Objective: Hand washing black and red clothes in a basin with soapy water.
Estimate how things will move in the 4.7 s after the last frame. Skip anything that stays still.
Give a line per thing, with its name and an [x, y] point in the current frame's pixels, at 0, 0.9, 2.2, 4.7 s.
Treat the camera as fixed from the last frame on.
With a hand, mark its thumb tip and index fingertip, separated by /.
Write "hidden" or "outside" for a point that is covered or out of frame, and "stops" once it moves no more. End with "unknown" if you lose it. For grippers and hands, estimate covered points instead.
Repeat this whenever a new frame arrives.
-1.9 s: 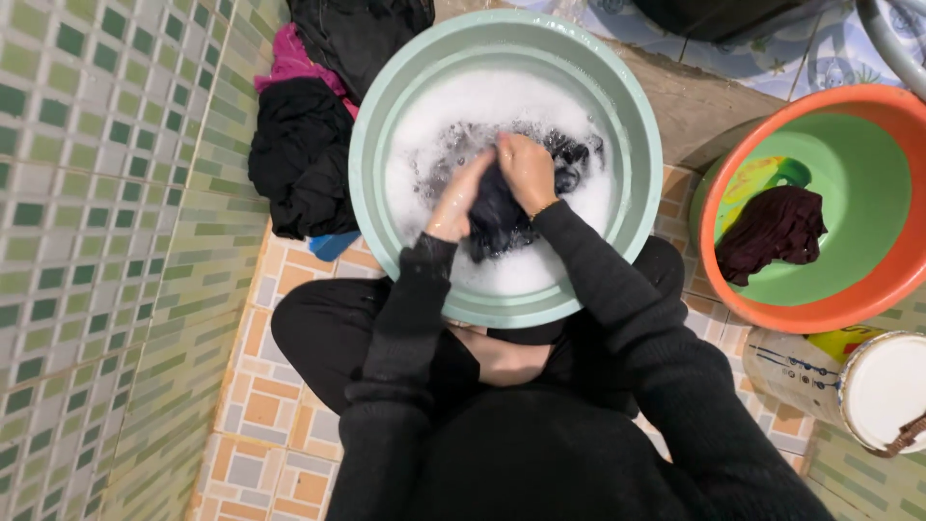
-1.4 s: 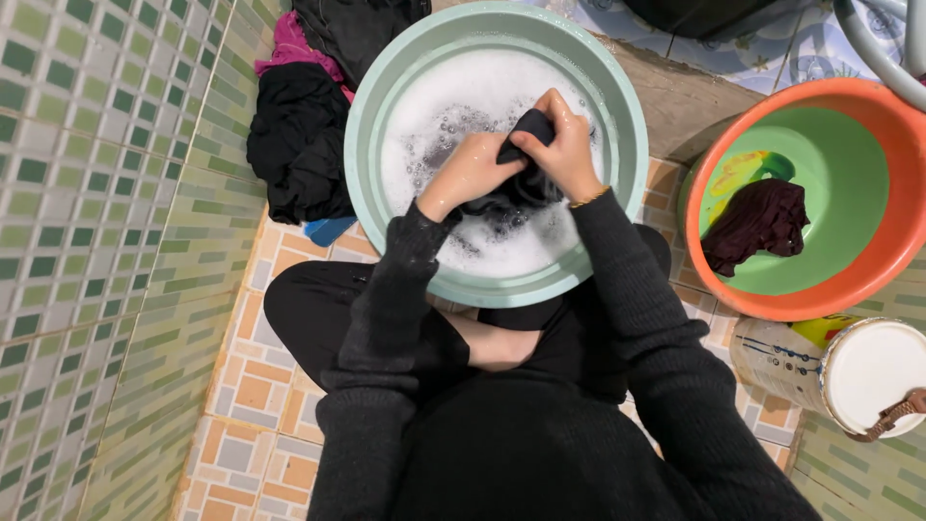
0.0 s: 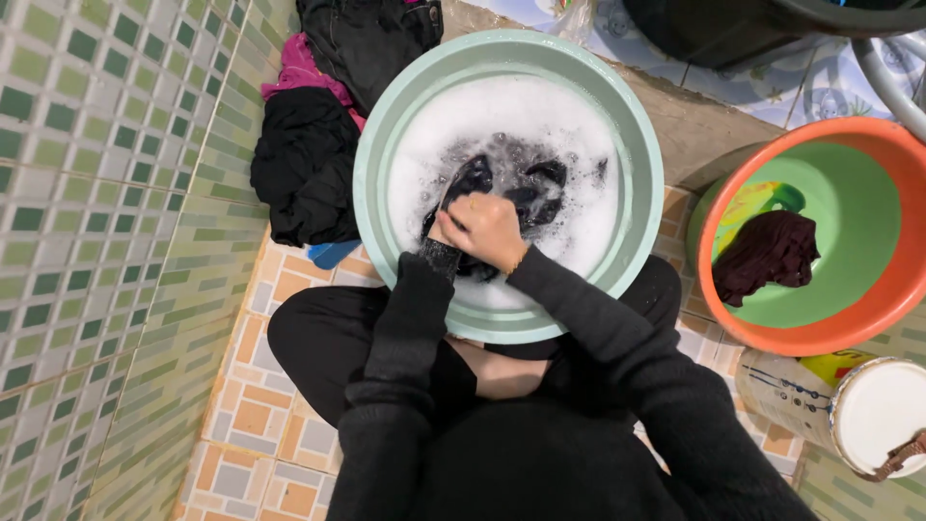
dark navy garment: [499, 200] [495, 166] [487, 173] [481, 169]
left hand: [461, 165]/[478, 168] [519, 143]/[499, 145] [464, 137]/[483, 139] [452, 162]/[438, 141]
right hand: [441, 213]/[457, 219] [493, 231]/[494, 159] [478, 122]/[491, 134] [507, 175]/[521, 146]

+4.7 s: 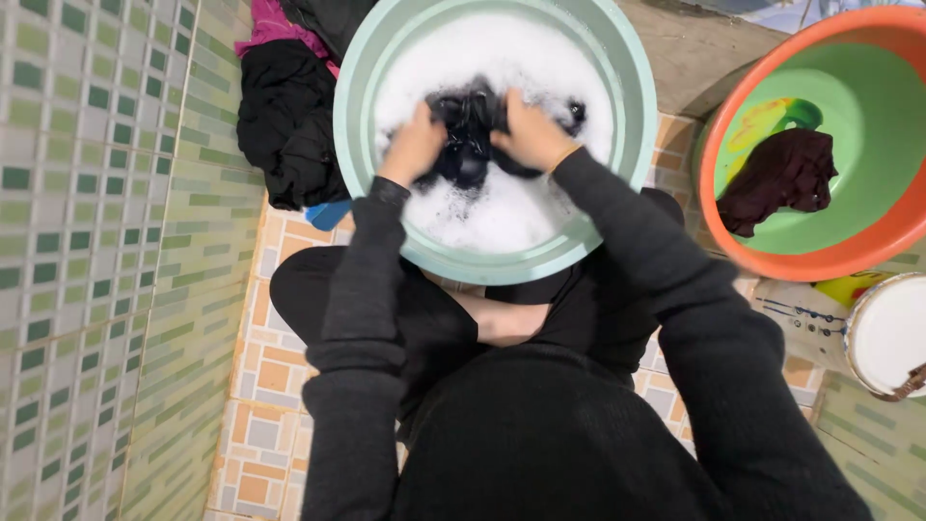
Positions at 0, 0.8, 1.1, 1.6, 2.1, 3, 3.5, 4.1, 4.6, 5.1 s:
dark navy garment: [467, 133] [472, 131] [485, 55] [491, 124] [477, 162] [518, 119] [491, 125] [499, 123] [504, 95] [503, 92]
left hand: [438, 129]/[421, 108] [485, 97]/[468, 43] [520, 119]/[480, 61] [445, 138]/[433, 110] [467, 179]/[463, 160] [496, 170]/[483, 107] [465, 151]/[444, 104] [495, 154]/[472, 74] [517, 39]/outside [498, 42]/[497, 31]
right hand: [494, 137]/[507, 104] [447, 96]/[458, 47] unknown

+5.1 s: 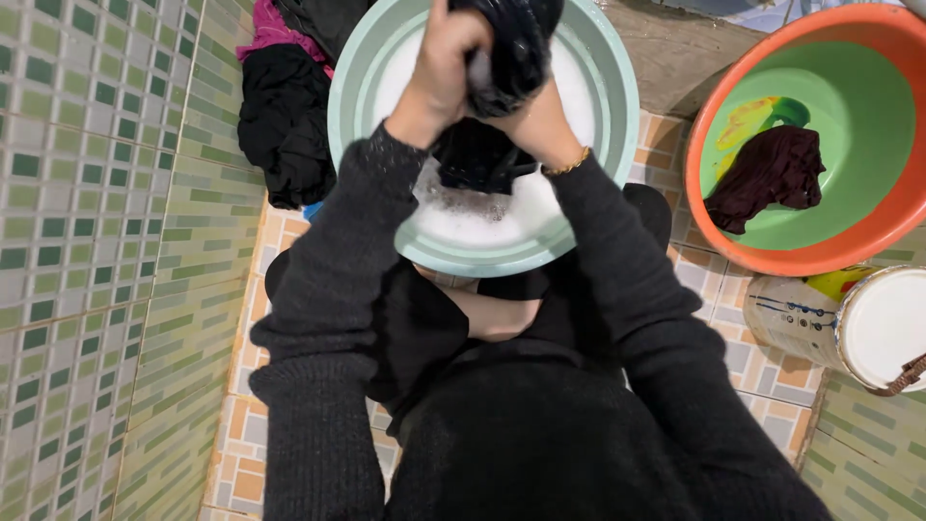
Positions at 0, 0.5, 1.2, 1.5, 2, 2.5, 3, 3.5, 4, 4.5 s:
dark navy garment: [499, 87] [477, 90] [493, 73] [482, 67] [470, 97] [709, 51] [819, 158] [777, 126] stops
left hand: [494, 38]/[492, 28] [470, 130]/[419, 6] [516, 122]/[506, 80] [536, 138]/[521, 101] [540, 168]/[506, 123] [767, 191]/[790, 110] [778, 211]/[801, 192] [405, 109]/[405, 92] [358, 146]/[313, 104] [283, 195]/[243, 182]
right hand: [467, 106]/[500, 39] [453, 118]/[469, 56] [522, 99]/[541, 31] [583, 114]/[524, 100] [547, 118]/[513, 106] [727, 134]/[701, 99] [835, 204]/[840, 217] [809, 168]/[793, 155] [642, 120]/[655, 103] [293, 169]/[274, 118]

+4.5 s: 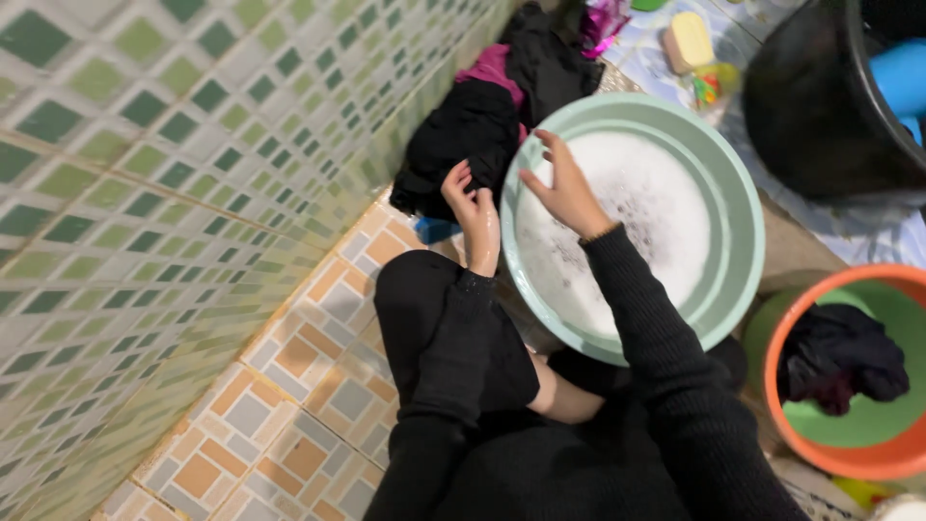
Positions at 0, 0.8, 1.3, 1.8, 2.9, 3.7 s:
black garment: [456, 145] [475, 144] [567, 130] [657, 170] [699, 257] [680, 254]
red garment: hidden [422, 158] hidden hidden [658, 242] [639, 240]
left hand: [484, 187]/[465, 162] [425, 201]/[419, 191] [482, 167]/[488, 148] [524, 173]/[529, 180] [621, 228]/[596, 207] [629, 227]/[635, 215]
right hand: [521, 174]/[534, 136] [516, 126]/[537, 114] [648, 86]/[634, 67] [759, 141]/[728, 116] [770, 235]/[794, 237] [698, 265]/[742, 243]

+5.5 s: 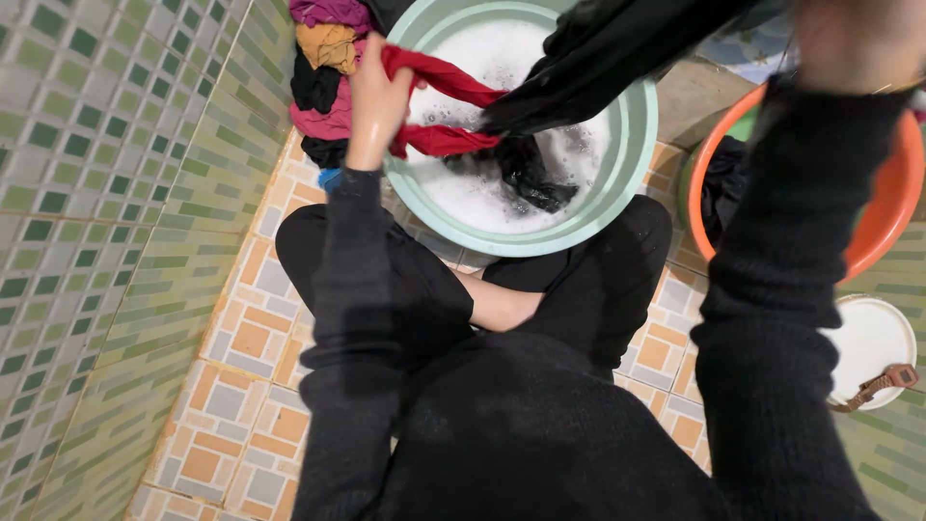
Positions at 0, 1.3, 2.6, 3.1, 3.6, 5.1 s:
black garment: [586, 80] hidden [533, 135] [559, 122] [517, 140] [604, 111]
red garment: [438, 109] [422, 138] [453, 118] [365, 116] [390, 108] [231, 120]
left hand: [403, 67]/[398, 53] [389, 112]/[379, 105] [391, 121]/[388, 116] [286, 105]/[283, 95] [370, 81]/[364, 41] [237, 95]/[222, 80]

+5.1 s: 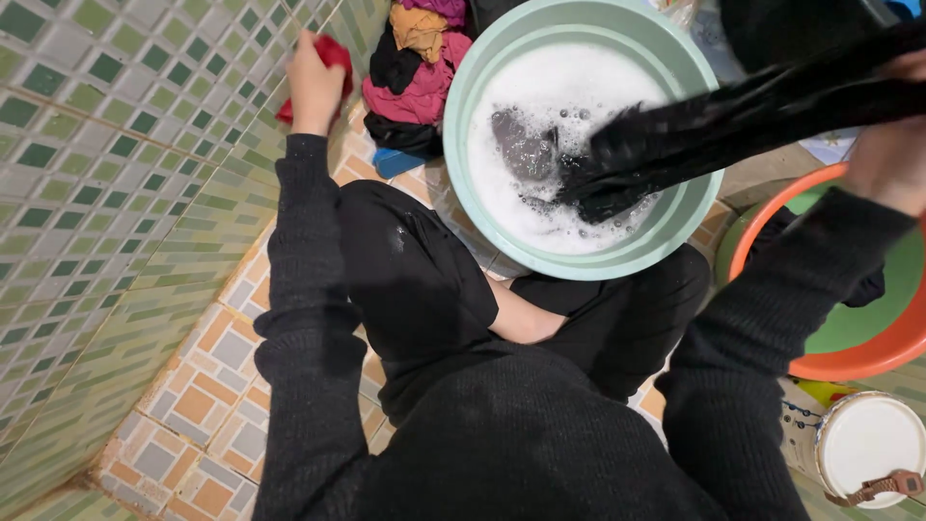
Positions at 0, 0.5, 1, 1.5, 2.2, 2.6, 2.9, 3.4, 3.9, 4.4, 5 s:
black garment: [680, 142] [601, 139] [558, 160] [584, 151] [559, 133] [618, 123] [617, 127] [604, 115] [617, 129] [610, 124] [564, 131]
red garment: [324, 75] [369, 148] stops
left hand: [331, 54]/[322, 38] [562, 152]/[558, 67] [585, 200]/[594, 158] [526, 149]/[513, 135] [550, 56]/[518, 66] [555, 51]/[505, 65] [537, 103]/[515, 80] [620, 172]/[609, 165] [597, 141]/[587, 145] [654, 51]/[633, 56] [511, 108]/[498, 104]
right hand: [878, 68]/[882, 73] [627, 97]/[625, 72] [607, 151]/[644, 130] [698, 104]/[711, 111] [624, 159]/[626, 145] [728, 98]/[721, 94] [738, 87]/[751, 95] [682, 97]/[692, 102] [709, 105]/[717, 111] [588, 149]/[620, 144] [555, 172]/[567, 162]

